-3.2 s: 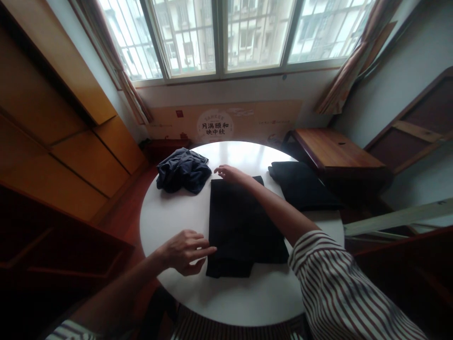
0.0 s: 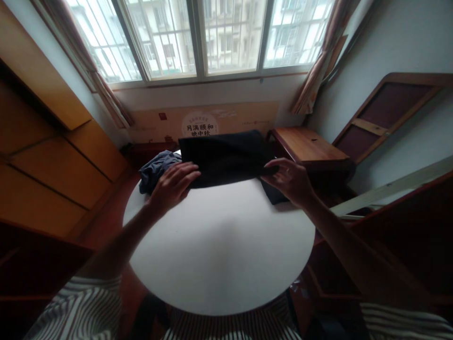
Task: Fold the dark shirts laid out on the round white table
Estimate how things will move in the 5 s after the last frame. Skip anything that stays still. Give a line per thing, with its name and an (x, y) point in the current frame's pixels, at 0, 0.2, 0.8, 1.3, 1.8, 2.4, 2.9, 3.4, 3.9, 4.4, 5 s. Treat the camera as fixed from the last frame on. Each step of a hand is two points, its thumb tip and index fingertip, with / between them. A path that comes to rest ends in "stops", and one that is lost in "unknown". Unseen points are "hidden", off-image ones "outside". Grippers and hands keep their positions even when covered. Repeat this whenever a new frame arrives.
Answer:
black folded garment: (225, 159) (227, 223) (227, 228) (224, 227) (224, 227) (224, 227) (226, 224) (221, 227) (225, 218) stops
left hand: (192, 187)/(203, 179) (195, 238)/(207, 234) (196, 209)/(197, 206) (219, 250)/(223, 222) (185, 241)/(207, 232) (192, 253)/(209, 239) (194, 216)/(198, 211) (203, 195)/(205, 202) (209, 206)/(206, 194) (206, 214)/(210, 200) (198, 231)/(204, 231)
right hand: (262, 181)/(265, 171) (263, 233)/(263, 231) (246, 203)/(245, 198) (233, 229)/(227, 210) (230, 230)/(222, 208) (248, 249)/(236, 220) (257, 206)/(250, 199) (240, 215)/(247, 213) (242, 200)/(245, 195) (238, 198)/(235, 189) (255, 234)/(248, 231)

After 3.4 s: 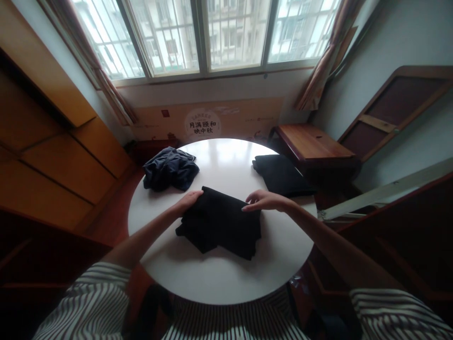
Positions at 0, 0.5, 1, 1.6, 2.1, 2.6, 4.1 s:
black folded garment: (223, 222) (227, 213) (228, 211) (228, 210) (230, 211) (231, 212) (284, 164)
left hand: (206, 190)/(207, 197) (211, 200)/(208, 189) (209, 209)/(212, 196) (200, 224)/(206, 225) (205, 193)/(201, 189) (217, 194)/(213, 188) (286, 178)/(280, 173)
right hand: (242, 210)/(249, 208) (244, 196)/(247, 190) (240, 194)/(237, 185) (257, 228)/(249, 226) (255, 200)/(256, 200) (238, 198)/(236, 177) unknown

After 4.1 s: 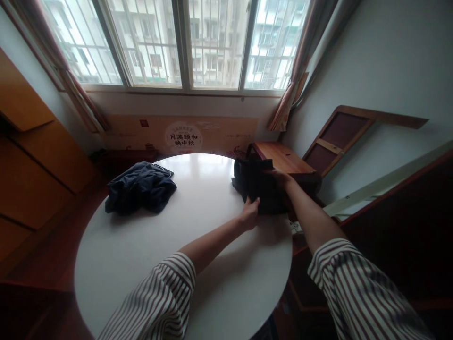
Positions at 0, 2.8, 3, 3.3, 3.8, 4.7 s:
black folded garment: (260, 185) (254, 197) stops
gray-blue polo shirt: (142, 185) hidden (217, 205) (216, 204) (192, 191) (192, 245)
crumpled dark navy garment: hidden (138, 188) (129, 191) (113, 199) stops
left hand: (263, 198)/(258, 192) (155, 195)/(151, 182) (157, 196)/(154, 180) (184, 205)/(190, 196) (129, 169)/(132, 167) (200, 217)/(201, 207)

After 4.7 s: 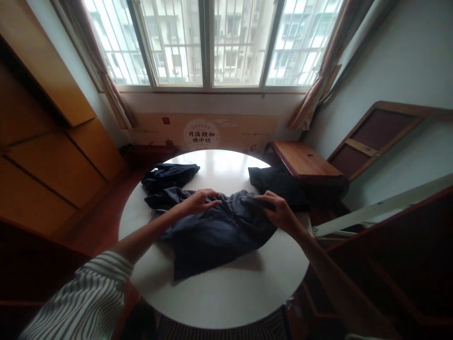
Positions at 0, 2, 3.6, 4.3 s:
gray-blue polo shirt: (212, 230) (199, 207) (222, 188) (224, 205)
left hand: (220, 205)/(221, 198) (225, 165)/(221, 169) (176, 146)/(170, 143) (176, 236)/(180, 238)
right hand: (258, 204)/(253, 202) (225, 194)/(239, 173) (239, 135)/(240, 131) (244, 252)/(236, 253)

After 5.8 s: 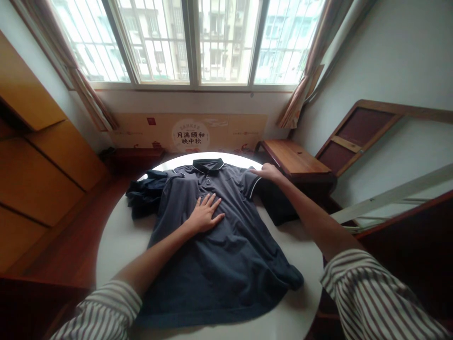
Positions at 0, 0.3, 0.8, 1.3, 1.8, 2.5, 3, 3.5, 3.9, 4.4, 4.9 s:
gray-blue polo shirt: (214, 242) (215, 242) (219, 243) (215, 242) (218, 240) (214, 232) (217, 233) (219, 233) (221, 235) (223, 246) (222, 236)
right hand: (250, 174)/(259, 175) (249, 167)/(250, 164) (262, 164)/(263, 162) (219, 162)/(225, 163) (214, 163)/(215, 159) (288, 284)/(272, 267) (300, 271)/(288, 263) (306, 279)/(286, 270) (321, 285)/(295, 275) (282, 261)/(273, 252) (177, 305)/(169, 261)

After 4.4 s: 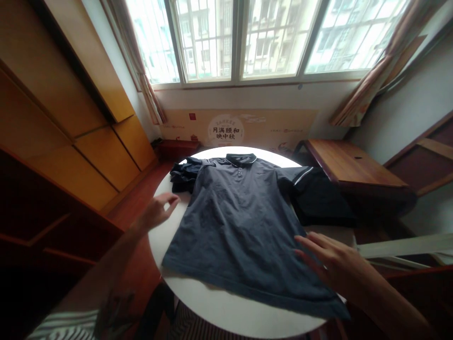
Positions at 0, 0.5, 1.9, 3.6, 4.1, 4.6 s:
crumpled dark navy garment: (183, 178) (183, 178) (183, 178) (184, 177) (141, 162) (168, 185)
left hand: (179, 202)/(180, 204) (207, 166)/(207, 164) unknown
right hand: (299, 253)/(292, 244) (199, 260)/(197, 229) (206, 279)/(199, 252) (249, 237)/(246, 222) (250, 238)/(248, 222) (249, 244)/(246, 225)

